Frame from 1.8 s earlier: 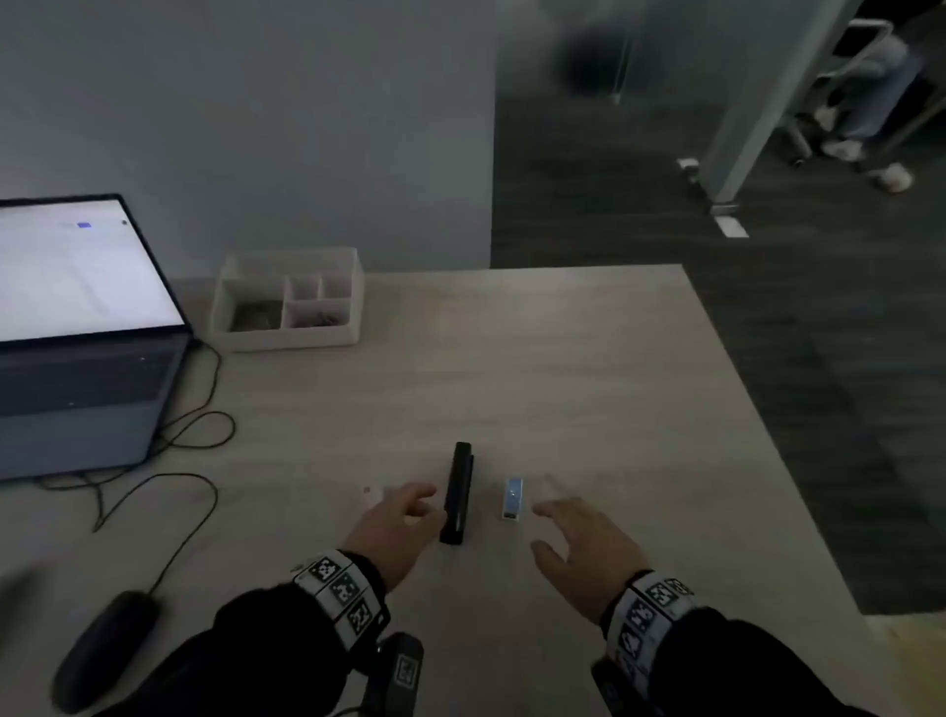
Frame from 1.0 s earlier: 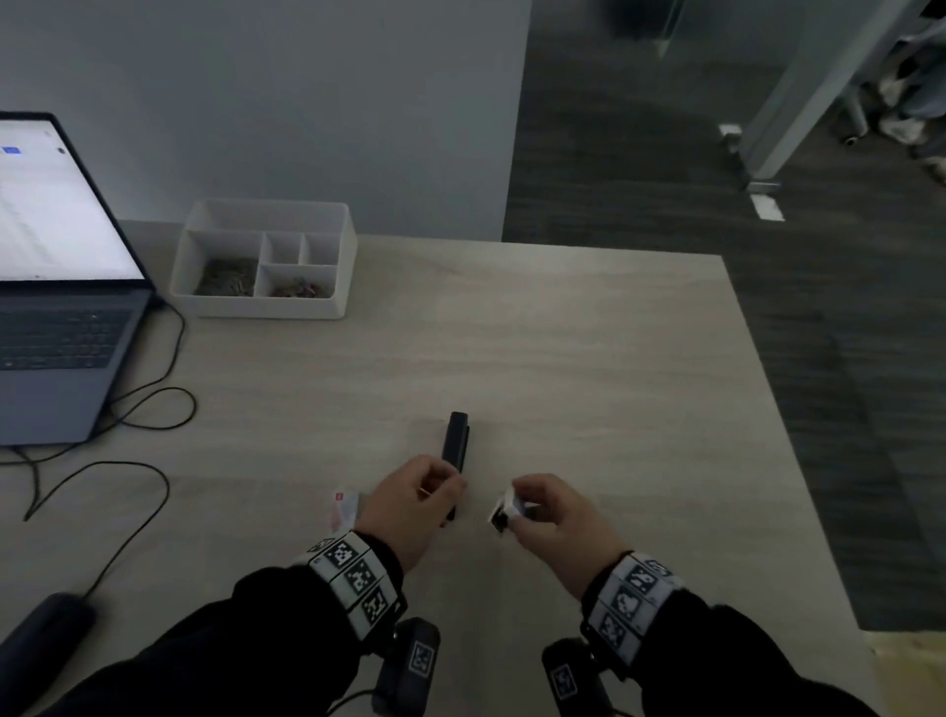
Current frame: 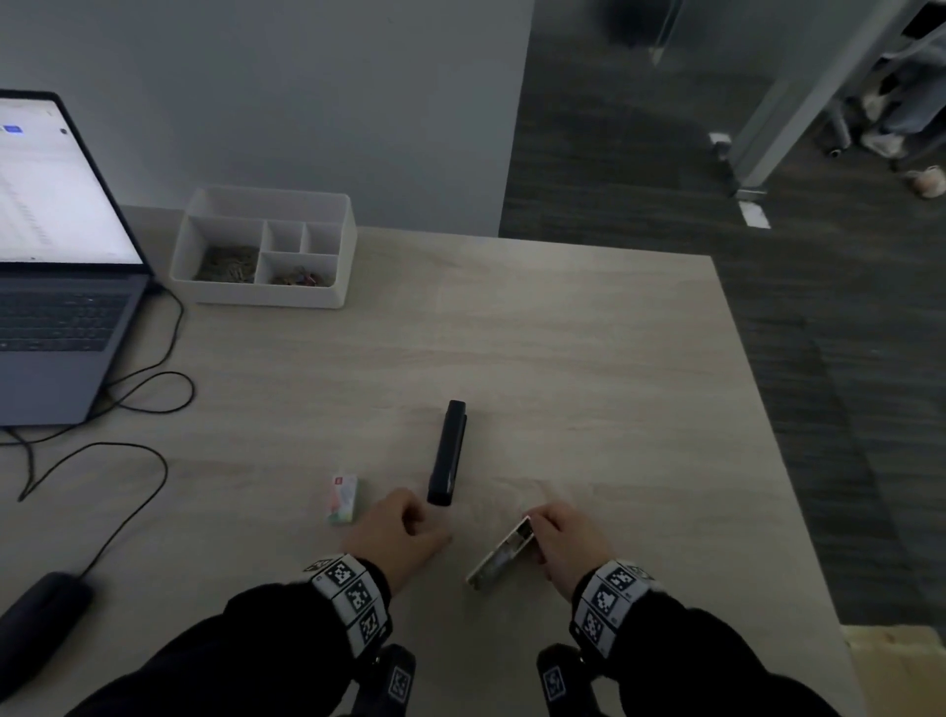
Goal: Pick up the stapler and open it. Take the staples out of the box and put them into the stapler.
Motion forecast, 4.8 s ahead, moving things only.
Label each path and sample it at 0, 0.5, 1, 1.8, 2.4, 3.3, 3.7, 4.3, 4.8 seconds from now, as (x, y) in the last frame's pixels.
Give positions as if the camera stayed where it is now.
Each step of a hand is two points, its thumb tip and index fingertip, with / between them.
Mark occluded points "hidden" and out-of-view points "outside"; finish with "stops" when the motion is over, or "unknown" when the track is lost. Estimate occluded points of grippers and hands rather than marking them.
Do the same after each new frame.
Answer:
black stapler: (448, 452) (462, 456) (482, 490) (515, 467) (503, 487) (491, 492) stops
small cardboard staple box: (343, 498) (343, 498) (343, 498) (343, 498) (343, 498) (413, 495) (452, 502) (440, 508) (431, 515)
left hand: (452, 534)/(427, 523) (459, 480)/(462, 470) (489, 515)/(496, 498) (466, 506)/(474, 479) (447, 537)/(454, 513) (433, 509)/(420, 485) (430, 517)/(457, 486) (431, 508)/(435, 492) (433, 513)/(437, 498)
right hand: (529, 517)/(521, 528) (549, 506)/(542, 486) (490, 500)/(486, 483) (579, 437)/(561, 449) (550, 449)/(569, 451) (487, 486)/(486, 481) (470, 501)/(479, 489) (494, 487)/(497, 477) (467, 493)/(479, 497)

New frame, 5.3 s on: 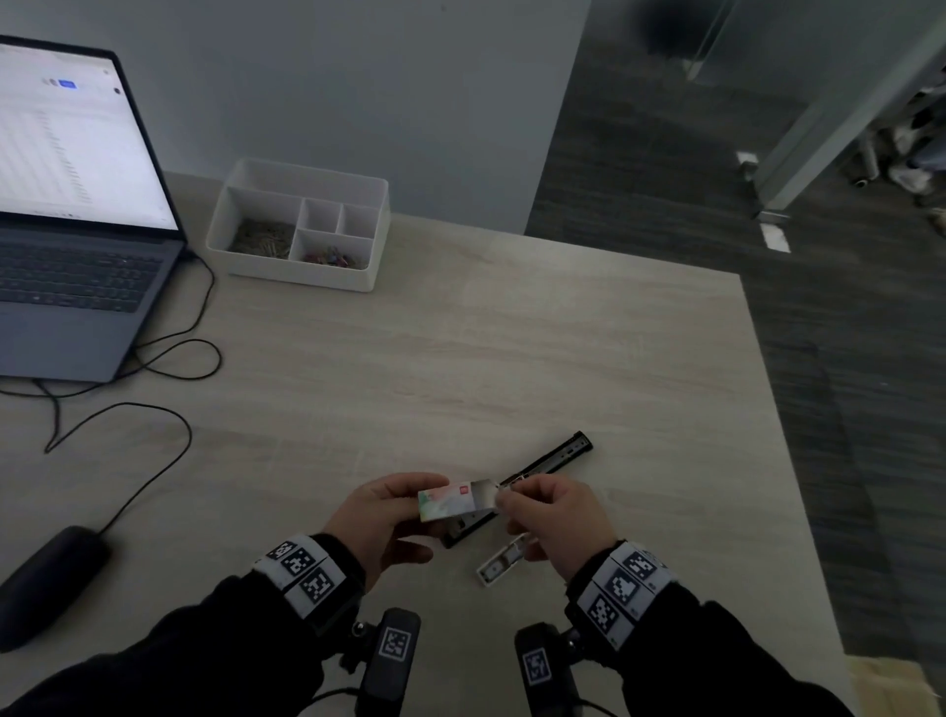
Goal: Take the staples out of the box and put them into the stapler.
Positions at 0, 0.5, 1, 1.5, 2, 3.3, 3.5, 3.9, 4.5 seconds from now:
small cardboard staple box: (454, 500) (410, 471) (419, 466) stops
left hand: (426, 505)/(449, 489) (400, 468)/(397, 469) (452, 478)/(463, 479) (482, 496)/(492, 491) (486, 506)/(491, 504) (458, 503)/(454, 500) (459, 502)/(454, 500) (460, 504)/(456, 500) (477, 511)/(464, 497)
right hand: (498, 492)/(503, 504) (508, 491)/(512, 499) (495, 496)/(500, 499) (491, 494)/(492, 478) (490, 511)/(496, 513) (508, 477)/(513, 489) (508, 479)/(513, 491) (505, 481)/(512, 492) (477, 503)/(478, 507)

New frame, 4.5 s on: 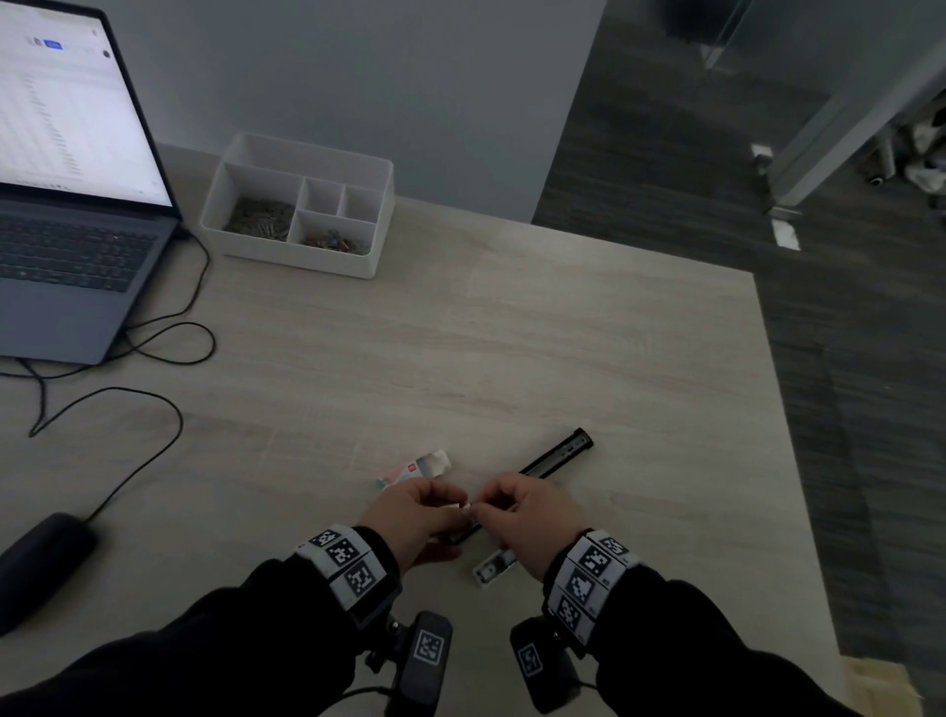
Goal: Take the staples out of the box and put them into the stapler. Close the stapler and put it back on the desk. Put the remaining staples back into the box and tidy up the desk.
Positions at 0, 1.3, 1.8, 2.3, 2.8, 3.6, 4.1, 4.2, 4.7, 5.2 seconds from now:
black stapler: (522, 478) (522, 478) (519, 486) (518, 490) (526, 490) (494, 506) (516, 474) stops
left hand: (476, 513)/(463, 497) (453, 515)/(448, 505) (454, 516)/(450, 507) (451, 521)/(448, 512) (450, 517)/(446, 510) (436, 512)/(430, 502) (435, 525)/(442, 508) (447, 524)/(451, 509) (504, 551)/(499, 535) (491, 571)/(484, 544)
right hand: (476, 504)/(477, 508) (507, 486)/(506, 495) (572, 445)/(586, 422) (570, 455)/(578, 419) (572, 459)/(577, 437) (459, 544)/(466, 508) (482, 508)/(487, 468) (492, 502)/(495, 463) (510, 550)/(517, 560) (527, 540)/(525, 549)

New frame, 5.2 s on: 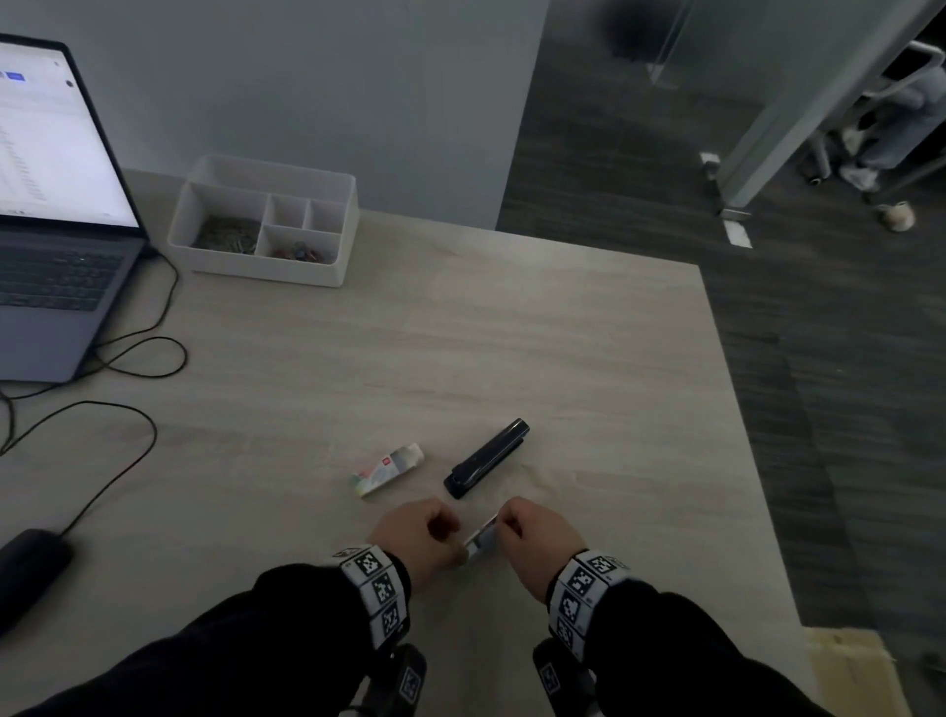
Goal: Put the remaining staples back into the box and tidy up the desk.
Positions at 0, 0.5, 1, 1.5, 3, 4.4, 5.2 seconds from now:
small blue and white stapler: (482, 537) (490, 530) (489, 532) (472, 548) (548, 455) (548, 455) (533, 463)
small cardboard staple box: (389, 469) (389, 469) (389, 469) (389, 469) (441, 473) (447, 480) hidden
left hand: (466, 550)/(459, 527) (477, 561)/(469, 534) (474, 557)/(470, 534) (462, 549)/(469, 530) (440, 493)/(443, 455) (467, 489)/(467, 451) (445, 432)/(430, 420)
right hand: (499, 519)/(498, 528) (483, 532)/(483, 538) (506, 513)/(511, 519) (456, 553)/(471, 534) (473, 471)/(474, 437) (476, 470)/(476, 476) (526, 474)/(527, 451)

